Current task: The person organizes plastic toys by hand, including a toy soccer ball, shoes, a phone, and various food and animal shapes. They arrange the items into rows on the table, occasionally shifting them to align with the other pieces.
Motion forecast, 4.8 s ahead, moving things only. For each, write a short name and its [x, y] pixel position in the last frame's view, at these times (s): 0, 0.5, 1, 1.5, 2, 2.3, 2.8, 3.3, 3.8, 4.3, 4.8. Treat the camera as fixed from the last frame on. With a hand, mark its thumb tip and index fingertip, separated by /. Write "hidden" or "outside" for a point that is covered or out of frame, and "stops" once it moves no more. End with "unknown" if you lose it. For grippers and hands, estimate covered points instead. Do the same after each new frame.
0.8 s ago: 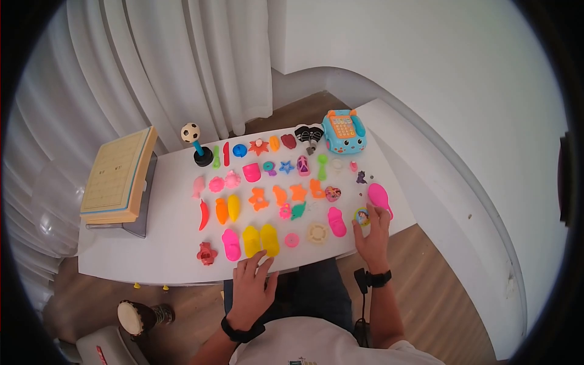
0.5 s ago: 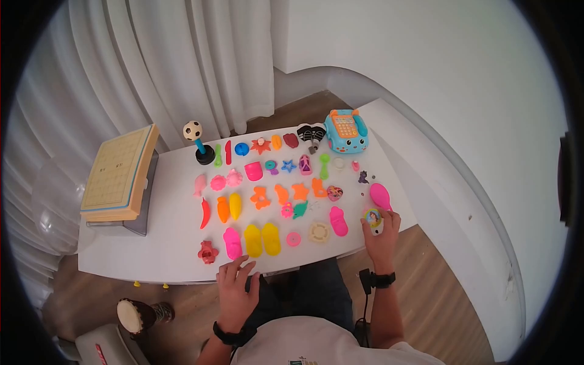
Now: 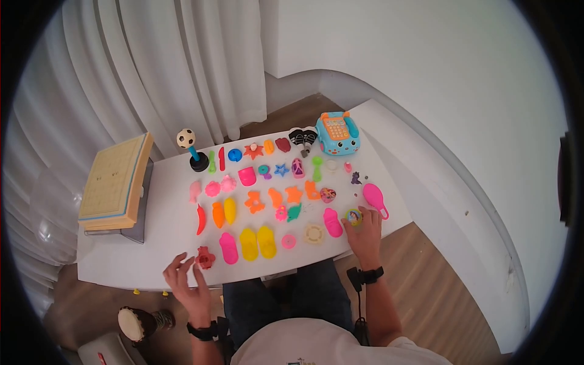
small light pink toy: hidden [365, 215] [366, 217] [354, 214] [358, 217] [357, 201] [349, 193] stops
teal plastic toy: [294, 213] [294, 213] [294, 213] [294, 213] [294, 213] [294, 213] [294, 213] [294, 213] [293, 214] [301, 211] [367, 210]
left hand: [194, 268]/[193, 260] [172, 265]/[167, 258] [173, 262]/[167, 255] stops
right hand: [347, 221]/[362, 208] [363, 223]/[365, 211] [360, 223]/[370, 212] [347, 221]/[361, 207] [351, 224]/[364, 210] [353, 205]/[359, 194] [340, 193]/[343, 189] [329, 192]/[330, 188] [298, 218]/[293, 211] [305, 217]/[302, 207] [362, 213]/[370, 210]

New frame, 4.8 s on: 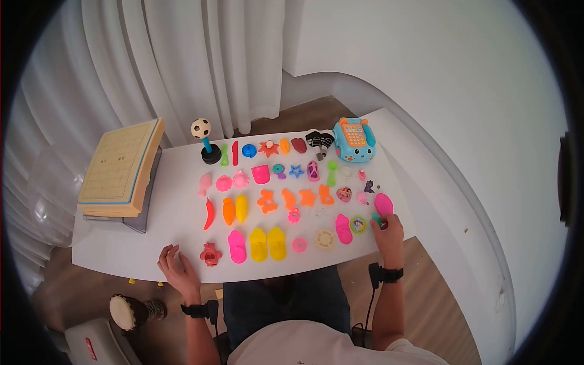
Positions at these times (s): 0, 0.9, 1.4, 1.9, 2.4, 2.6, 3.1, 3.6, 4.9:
right hand: [373, 222]/[381, 220] [395, 224]/[399, 219] [394, 225]/[400, 222] [389, 227]/[394, 225] [376, 207]/[377, 202] [381, 188]/[382, 184] [357, 173]/[365, 171] [360, 170]/[366, 168] [374, 189]/[377, 183]

